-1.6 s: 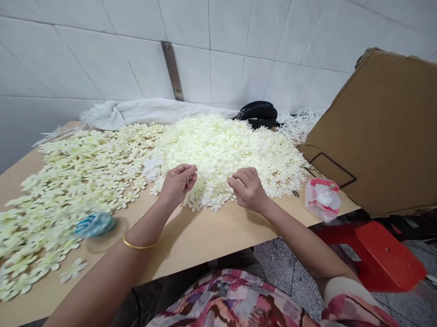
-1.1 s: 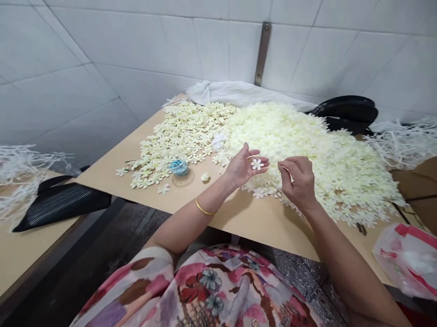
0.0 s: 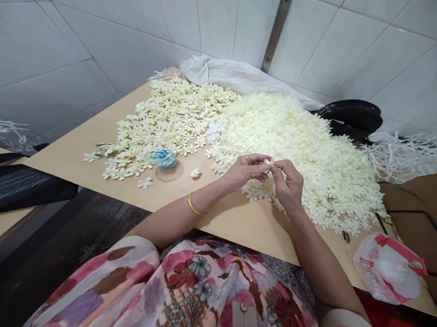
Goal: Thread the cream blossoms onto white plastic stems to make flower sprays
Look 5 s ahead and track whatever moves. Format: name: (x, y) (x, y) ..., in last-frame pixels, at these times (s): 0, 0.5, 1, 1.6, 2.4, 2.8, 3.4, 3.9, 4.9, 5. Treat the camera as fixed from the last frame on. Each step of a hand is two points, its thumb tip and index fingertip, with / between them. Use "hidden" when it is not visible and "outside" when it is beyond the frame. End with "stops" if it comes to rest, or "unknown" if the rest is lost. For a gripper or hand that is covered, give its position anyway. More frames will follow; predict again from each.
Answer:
cream blossom: (268, 165) (264, 162) (266, 162) (259, 158) (261, 162) (261, 165) (261, 162) (260, 161) stops
left hand: (272, 168)/(272, 161) (264, 158)/(260, 161) (266, 162)/(263, 164) (259, 157)/(253, 161) (261, 164)/(262, 164) (261, 165)/(263, 167) (262, 160)/(261, 162) stops
right hand: (272, 167)/(268, 170) (269, 159)/(266, 169) (272, 159)/(271, 168) (265, 167)/(260, 160) (266, 166)/(259, 161) (265, 167)/(259, 166) (265, 168)/(258, 160) stops

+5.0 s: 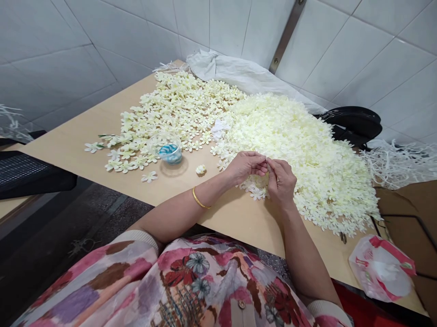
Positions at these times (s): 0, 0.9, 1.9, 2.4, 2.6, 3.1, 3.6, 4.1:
cream blossom: (266, 159) (266, 160) (268, 160) (267, 162) (267, 162) (269, 165) (268, 166) (270, 168)
left hand: (269, 159)/(267, 161) (266, 161)/(267, 162) (272, 160)/(269, 163) (267, 162)/(265, 166) (269, 165)/(268, 168) (267, 166)/(270, 169) stops
right hand: (271, 169)/(264, 159) (271, 169)/(264, 158) (272, 170)/(266, 157) (274, 170)/(268, 160) (273, 168)/(267, 161) (273, 167)/(267, 164) (274, 169)/(266, 167) (274, 168)/(268, 170)

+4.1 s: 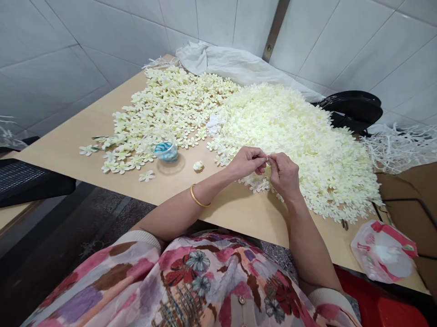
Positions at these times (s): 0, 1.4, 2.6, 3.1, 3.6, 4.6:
cream blossom: (268, 160) (292, 152) (278, 151) (269, 153) (272, 157) (269, 157)
left hand: (266, 161)/(269, 164) (262, 155)/(262, 157) (268, 156)/(261, 155) (261, 151)/(258, 148) (270, 157)/(270, 162) (268, 158)/(268, 160)
right hand: (272, 160)/(266, 162) (296, 149)/(292, 152) (284, 153)/(280, 153) (283, 154)/(278, 156) (280, 156)/(275, 157) (274, 158)/(268, 159)

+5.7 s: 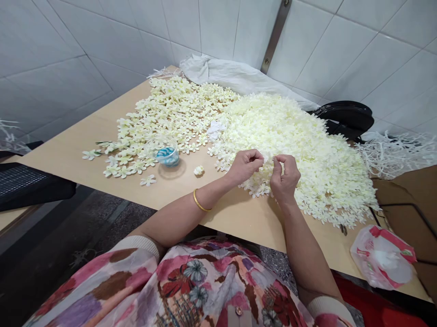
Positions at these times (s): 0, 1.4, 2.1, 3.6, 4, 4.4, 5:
small stack of cream blossoms: (199, 171) (199, 171) hidden (266, 159) (265, 160) (263, 159) (270, 164)
left hand: (263, 163)/(263, 165) (237, 166)/(240, 170) (207, 174)/(211, 172) (265, 161)/(264, 159) (267, 160)/(262, 156) (270, 157)/(262, 157) (274, 162)/(265, 168)
right hand: (278, 161)/(273, 161) (269, 167)/(266, 162) (265, 168)/(261, 165) (272, 166)/(272, 160) (274, 165)/(269, 164) (271, 167)/(264, 161) (281, 160)/(278, 166)

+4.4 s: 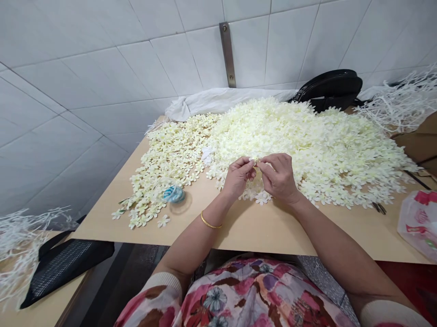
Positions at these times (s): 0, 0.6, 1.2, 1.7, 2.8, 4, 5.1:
small stack of cream blossoms: (255, 163) (263, 166) (256, 163) (250, 160) (226, 165) (257, 167) (249, 171)
left hand: (258, 162)/(253, 163) (264, 164)/(260, 173) (254, 158)/(251, 167) (247, 152)/(243, 163) unknown
right hand: (264, 170)/(255, 166) (271, 159)/(271, 166) (273, 155)/(272, 165) (266, 162)/(264, 167) (240, 163)/(233, 161) (264, 163)/(265, 170) (257, 172)/(258, 171)

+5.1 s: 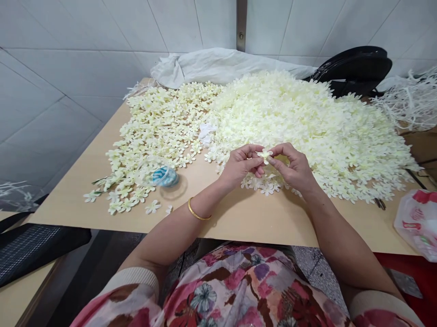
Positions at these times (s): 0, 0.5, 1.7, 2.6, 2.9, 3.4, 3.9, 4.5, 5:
left hand: (269, 159)/(265, 151) (269, 156)/(262, 147) (264, 153)/(259, 149) (271, 160)/(269, 149) (272, 156)/(266, 158) (264, 151)/(258, 160) (260, 145)/(257, 160) (267, 156)/(258, 161) (265, 157)/(256, 161)
right hand: (269, 159)/(270, 157) (271, 158)/(267, 159) (266, 160)/(264, 154) (275, 149)/(278, 164) (273, 153)/(272, 156) (268, 157)/(263, 152) (269, 158)/(262, 161) (271, 154)/(272, 158) (299, 139)/(298, 142)

